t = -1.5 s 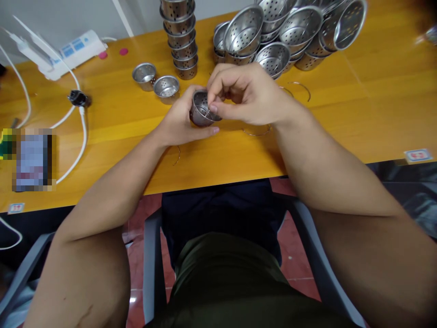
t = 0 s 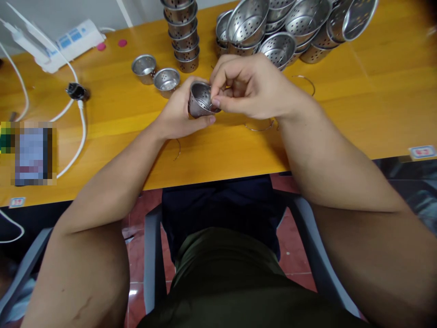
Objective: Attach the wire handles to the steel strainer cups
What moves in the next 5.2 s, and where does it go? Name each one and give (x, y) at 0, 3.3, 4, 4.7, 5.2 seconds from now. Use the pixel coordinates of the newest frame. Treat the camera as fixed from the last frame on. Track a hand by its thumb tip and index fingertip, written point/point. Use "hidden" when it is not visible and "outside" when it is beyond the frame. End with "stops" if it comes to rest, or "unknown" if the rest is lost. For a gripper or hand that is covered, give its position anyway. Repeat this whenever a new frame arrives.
perforated steel strainer cup: (203, 99) outside stops
perforated steel strainer cup: (167, 82) (166, 82) (186, 75) (203, 97) (198, 91)
curved wire handle: hidden (259, 111) (258, 115) (235, 108) (246, 96)
left hand: (214, 124)/(208, 89) (178, 90)/(163, 66) (204, 101)/(185, 51) (205, 121)/(205, 77) (201, 118)/(201, 71)
right hand: (208, 109)/(216, 103) (248, 39)/(252, 36) (266, 113)/(268, 116) (235, 118)/(243, 108) (232, 99)/(235, 88)

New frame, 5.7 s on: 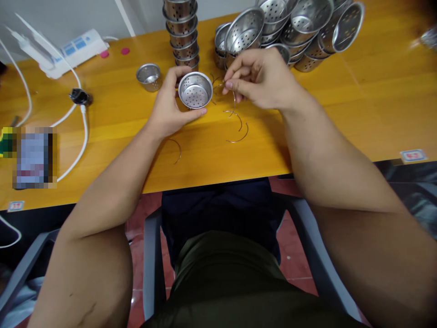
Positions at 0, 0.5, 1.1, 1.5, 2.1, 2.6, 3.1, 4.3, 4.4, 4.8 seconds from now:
perforated steel strainer cup: (195, 91) (190, 92) (202, 98) (208, 103) (208, 102) (210, 104) (210, 105) (206, 108) stops
curved wire handle: (233, 93) (236, 91) (227, 97) (222, 100) (211, 104) (209, 106) (209, 111) stops
left hand: (202, 114)/(198, 60) (208, 114)/(203, 74) (211, 122)/(199, 85) (214, 130)/(203, 90) (219, 126)/(208, 88) (222, 126)/(210, 87) (223, 123)/(209, 94) (214, 134)/(211, 100) (214, 133)/(210, 100) (217, 126)/(209, 100)
right hand: (215, 90)/(226, 84) (209, 83)/(225, 85) (210, 84)/(209, 88) (206, 93)/(210, 87) (204, 94)/(213, 90) (201, 94)/(210, 85) (204, 87)/(211, 88) (213, 120)/(215, 110) (214, 118)/(216, 111) (215, 118)/(218, 115)

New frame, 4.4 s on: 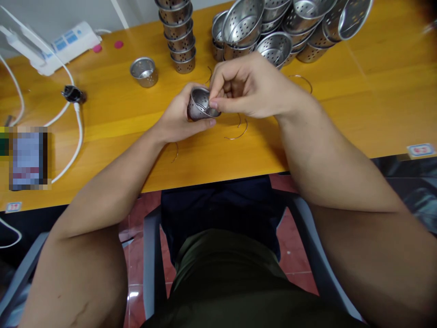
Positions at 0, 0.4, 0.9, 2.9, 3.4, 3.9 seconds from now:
perforated steel strainer cup: (203, 104) (203, 102) (199, 101) outside outside outside
perforated steel strainer cup: (144, 72) (144, 72) (144, 72) (144, 72) (143, 70) (156, 77)
left hand: (212, 129)/(207, 95) (214, 122)/(206, 95) (213, 122)/(205, 92) (194, 101)/(189, 65) (155, 70)/(136, 53) (158, 79)/(150, 80)
right hand: (211, 114)/(212, 106) (211, 114)/(214, 110) (203, 111)/(210, 107) (308, 15)/outside unknown

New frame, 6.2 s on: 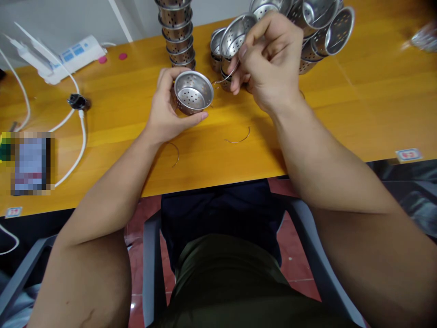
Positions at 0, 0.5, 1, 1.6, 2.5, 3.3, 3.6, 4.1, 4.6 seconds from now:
perforated steel strainer cup: (193, 93) (185, 92) (190, 96) (192, 95) (198, 101) (195, 103) (195, 102) (195, 101) (187, 94)
curved wire handle: (227, 78) (230, 78) (228, 79) (227, 83) (220, 96) (203, 109) (197, 111) (197, 111) (191, 102)
left hand: (200, 121)/(187, 74) (205, 116)/(184, 72) (201, 117)/(191, 78) (201, 119)/(194, 72) (205, 136)/(193, 83) (197, 132)/(199, 95) (210, 124)/(198, 89) (214, 117)/(199, 86) (210, 106)/(190, 77)
right hand: (228, 47)/(244, 52) (220, 67)/(225, 70) (208, 74)/(218, 79) (204, 80)/(216, 84) (207, 91)/(211, 94) (205, 112)/(207, 107) (201, 112)/(210, 103) (201, 116)/(208, 102) (205, 104)/(199, 94)

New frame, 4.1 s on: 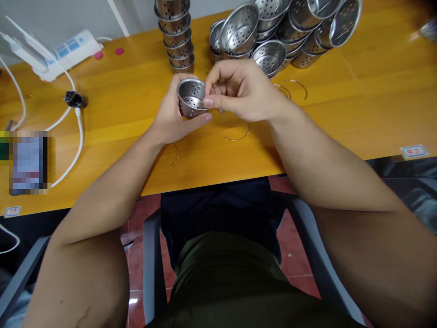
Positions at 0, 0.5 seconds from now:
perforated steel strainer cup: (193, 97) (185, 90)
curved wire handle: (195, 108) (189, 98)
left hand: (213, 114)/(197, 82) (209, 102)/(189, 72)
right hand: (199, 113)/(207, 99) (203, 101)/(197, 90)

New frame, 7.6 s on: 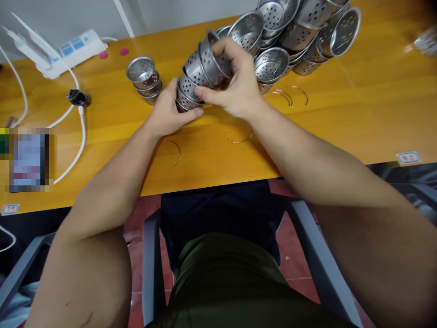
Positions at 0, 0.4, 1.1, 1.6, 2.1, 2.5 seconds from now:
perforated steel strainer cup: (186, 101) (178, 88) (175, 84) (175, 84) (175, 84) hidden
perforated steel strainer cup: (190, 87) (209, 94) (200, 101) (200, 109) stops
perforated steel strainer cup: (199, 71) (216, 81) (205, 89) (198, 99) (191, 92) (179, 76)
perforated steel strainer cup: (215, 57) (228, 65) (212, 76) (202, 88) (231, 77) (232, 110)
left hand: (199, 110)/(191, 87) (191, 102)/(174, 73) (200, 109)/(196, 63) (202, 123)/(197, 78) (202, 111)/(191, 76) (190, 99)/(167, 56)
right hand: (195, 90)/(212, 67) (211, 105)/(217, 77) (196, 111)/(207, 87) (187, 111)/(196, 96) (224, 113)/(221, 71) (217, 126)/(222, 104)

